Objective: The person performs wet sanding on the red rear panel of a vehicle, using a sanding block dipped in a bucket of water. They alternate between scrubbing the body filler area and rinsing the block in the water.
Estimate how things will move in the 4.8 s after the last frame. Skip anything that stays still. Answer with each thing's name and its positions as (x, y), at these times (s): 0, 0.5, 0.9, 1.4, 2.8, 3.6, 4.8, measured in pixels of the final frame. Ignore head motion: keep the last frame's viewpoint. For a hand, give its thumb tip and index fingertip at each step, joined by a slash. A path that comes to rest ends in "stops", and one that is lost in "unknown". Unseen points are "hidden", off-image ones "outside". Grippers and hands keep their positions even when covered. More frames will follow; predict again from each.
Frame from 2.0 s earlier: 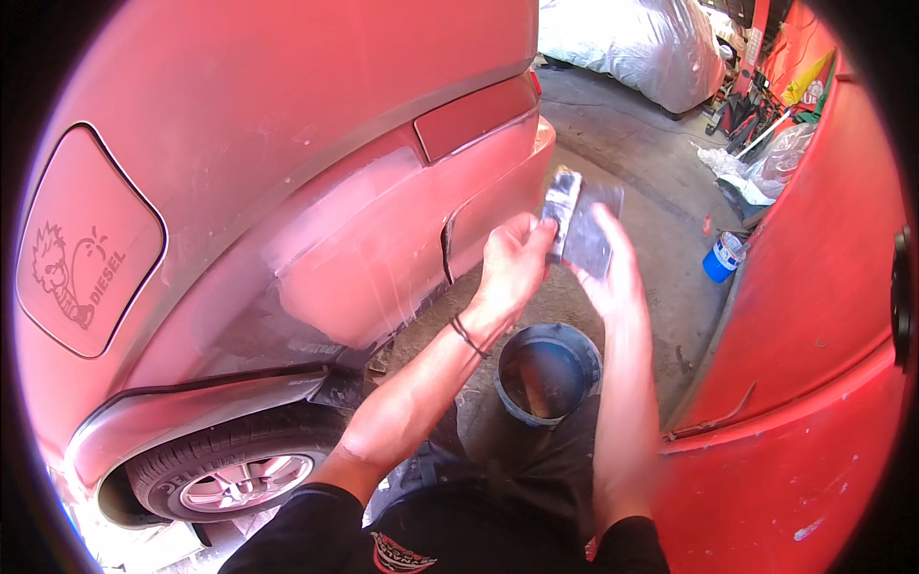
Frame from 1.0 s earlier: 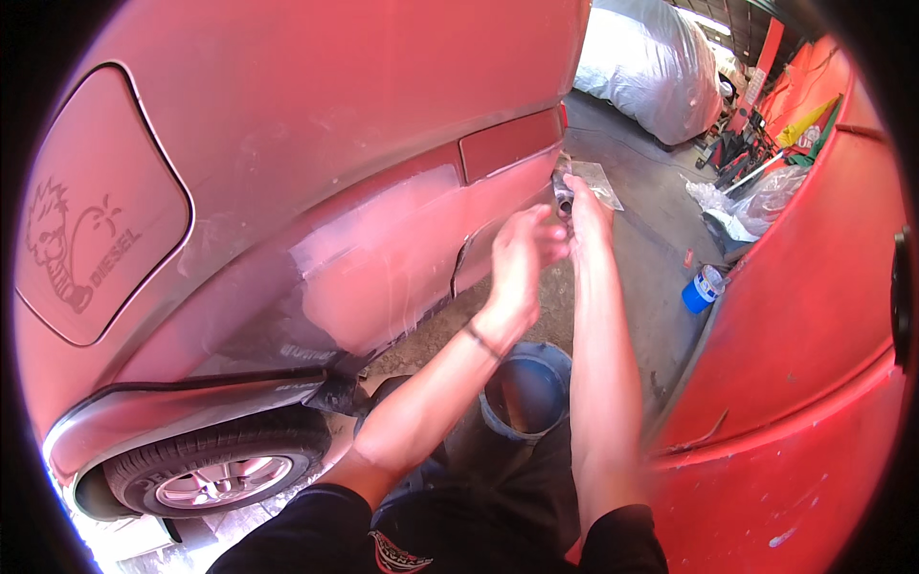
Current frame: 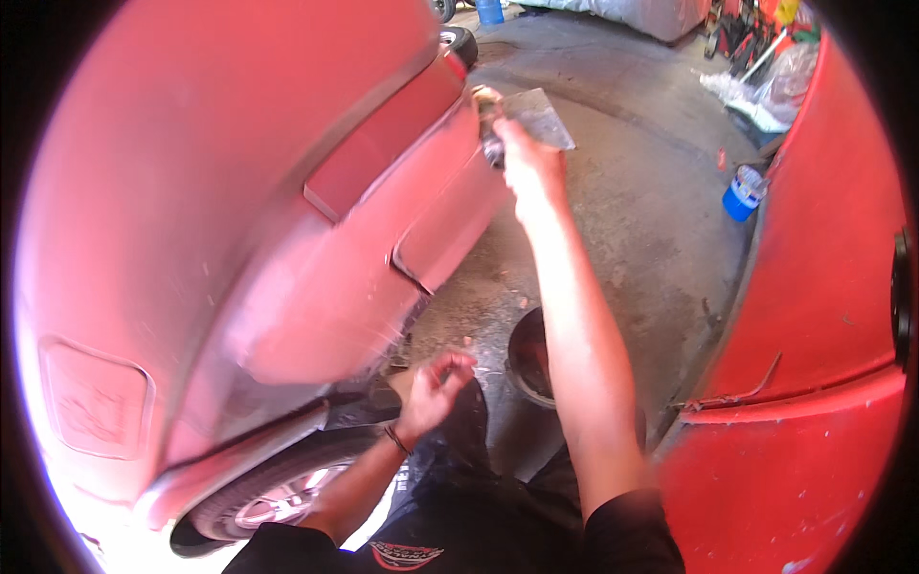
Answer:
sanding block with gray sandpaper sheet: (523, 125) (503, 168) (508, 145) (495, 117) (502, 176) (509, 128) (508, 132)
left hand: (465, 372)/(470, 367) (477, 459)/(472, 412) (455, 505)/(440, 473) (448, 498)/(439, 469) (438, 509)/(427, 483) stops
right hand: (497, 130)/(496, 139) (477, 166)/(480, 175) (490, 144)/(492, 145) (485, 123)/(498, 148) (492, 166)/(506, 171) (491, 134)/(492, 151) (490, 145)/(492, 155)

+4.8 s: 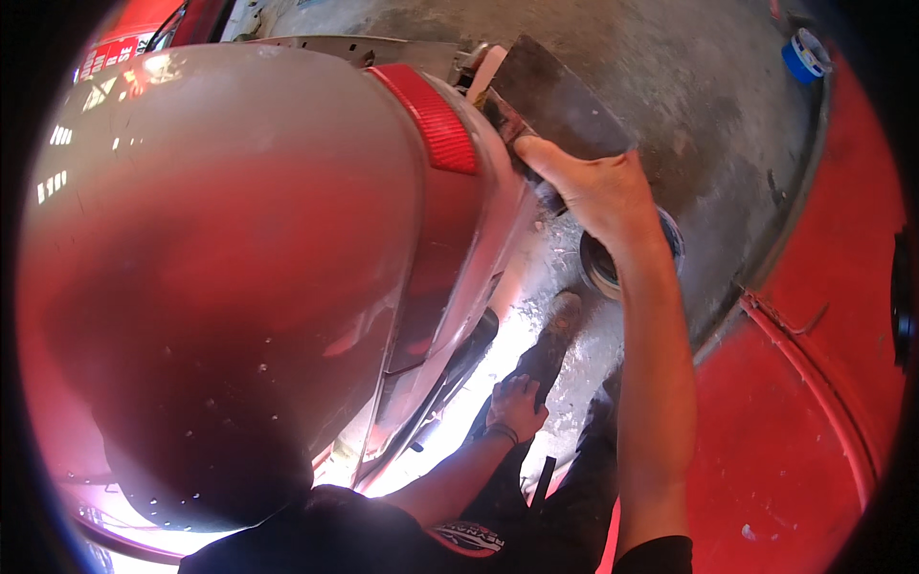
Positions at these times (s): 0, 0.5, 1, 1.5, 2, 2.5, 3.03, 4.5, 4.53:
sanding block with gray sandpaper sheet: (549, 115) (564, 163) (562, 185) (565, 174) (556, 167) (561, 152) (526, 109) (541, 90) (546, 86)
left hand: (540, 407)/(533, 382) (539, 401)/(532, 375) (541, 406)/(536, 381) (539, 415)/(535, 391) (538, 411)/(534, 385) (541, 395)/(537, 371) (545, 345)/(553, 333) (554, 150)/(581, 159) (561, 157)/(585, 168)
right hand: (533, 153)/(536, 147) (530, 185)/(530, 170) (526, 198)/(532, 183) (532, 201)/(539, 185) (528, 193)/(527, 198) (535, 166)/(537, 153) (535, 118)/(597, 87) (534, 91)/(541, 94) (538, 86)/(544, 90)

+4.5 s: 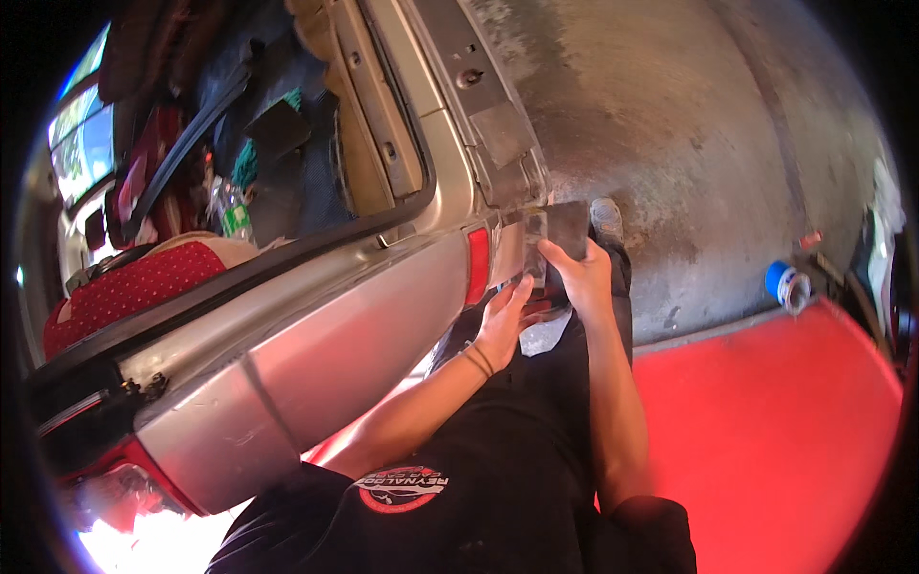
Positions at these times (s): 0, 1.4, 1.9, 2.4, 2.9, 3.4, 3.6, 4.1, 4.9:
sanding block with gray sandpaper sheet: (554, 237) (546, 273) (535, 266) (503, 296) (511, 282) (500, 278) (501, 275) (485, 292) (479, 290)
left hand: (525, 282)/(533, 284) (535, 279)/(531, 268) (515, 277)/(505, 265) (491, 302)/(482, 288) (492, 295)/(481, 279) (463, 283)/(466, 270) (463, 279)/(468, 269) (457, 292)/(458, 278) (449, 291)/(451, 279)
right hand: (546, 247)/(551, 240) (563, 247)/(529, 265) (542, 238)/(517, 256) (518, 272)/(496, 292) (522, 265)/(505, 287) (515, 268)/(497, 291) (513, 269)/(494, 288) (506, 281)/(485, 296) (498, 279)/(481, 296)

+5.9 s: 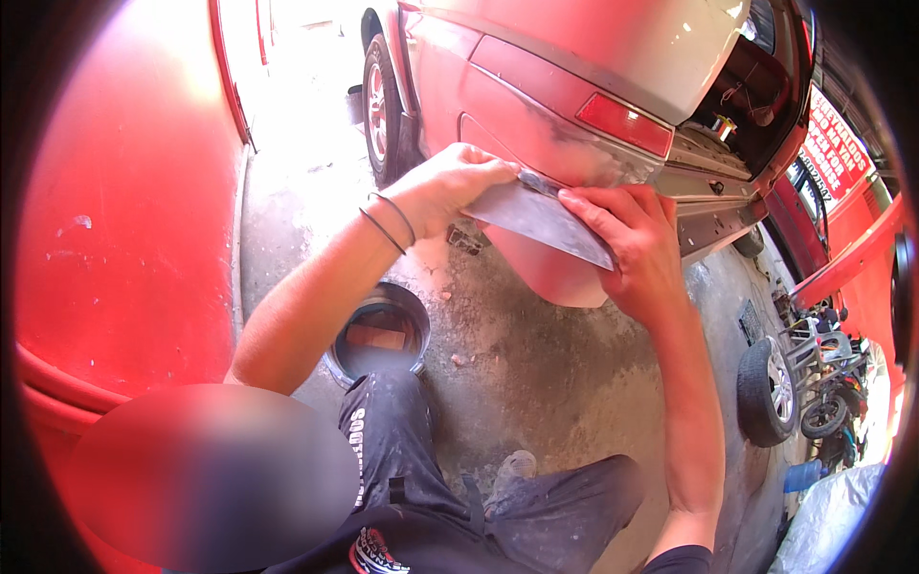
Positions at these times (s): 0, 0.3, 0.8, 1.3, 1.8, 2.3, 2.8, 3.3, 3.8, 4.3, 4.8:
sanding block with gray sandpaper sheet: (538, 215) (553, 221) (553, 217) (582, 218) (557, 223) (554, 191) (555, 195) (532, 201) (491, 169) (574, 206) (596, 206)
left hand: (521, 173)/(523, 188) (529, 175)/(526, 197) (528, 177)/(520, 191) (565, 290)/(534, 232) (589, 284)/(530, 222) (600, 280)/(539, 221) stops
right hand: (600, 233)/(572, 198) (612, 249)/(592, 210) (623, 245)/(604, 212) (629, 238)/(612, 209) (616, 244)/(587, 213) (602, 220)/(565, 183) (602, 222)/(556, 182) (562, 216)/(526, 183) (536, 187)/(516, 169) (607, 216)/(567, 185) (638, 238)/(612, 204)

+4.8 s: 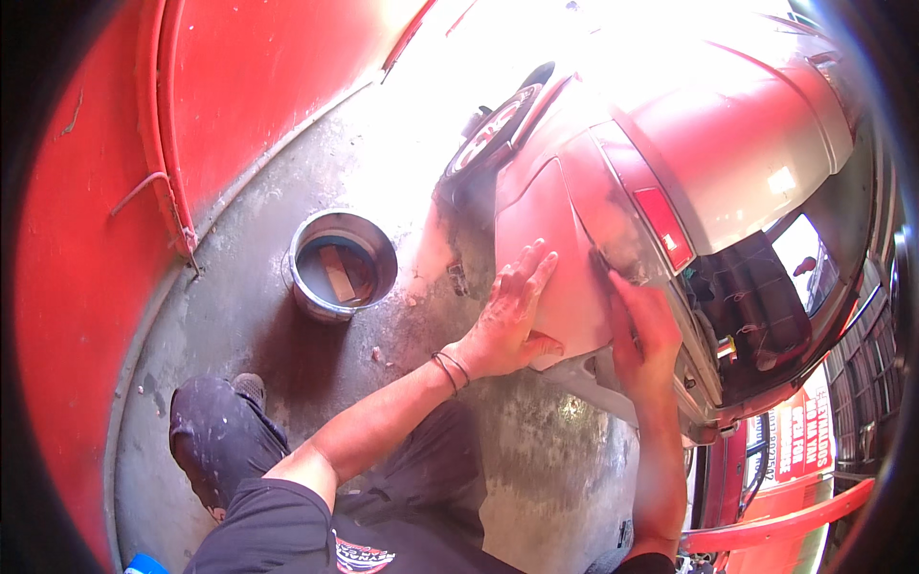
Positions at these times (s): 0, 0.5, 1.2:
right hand: (617, 324)/(617, 275) (618, 312)/(613, 268) (626, 339)/(623, 294)

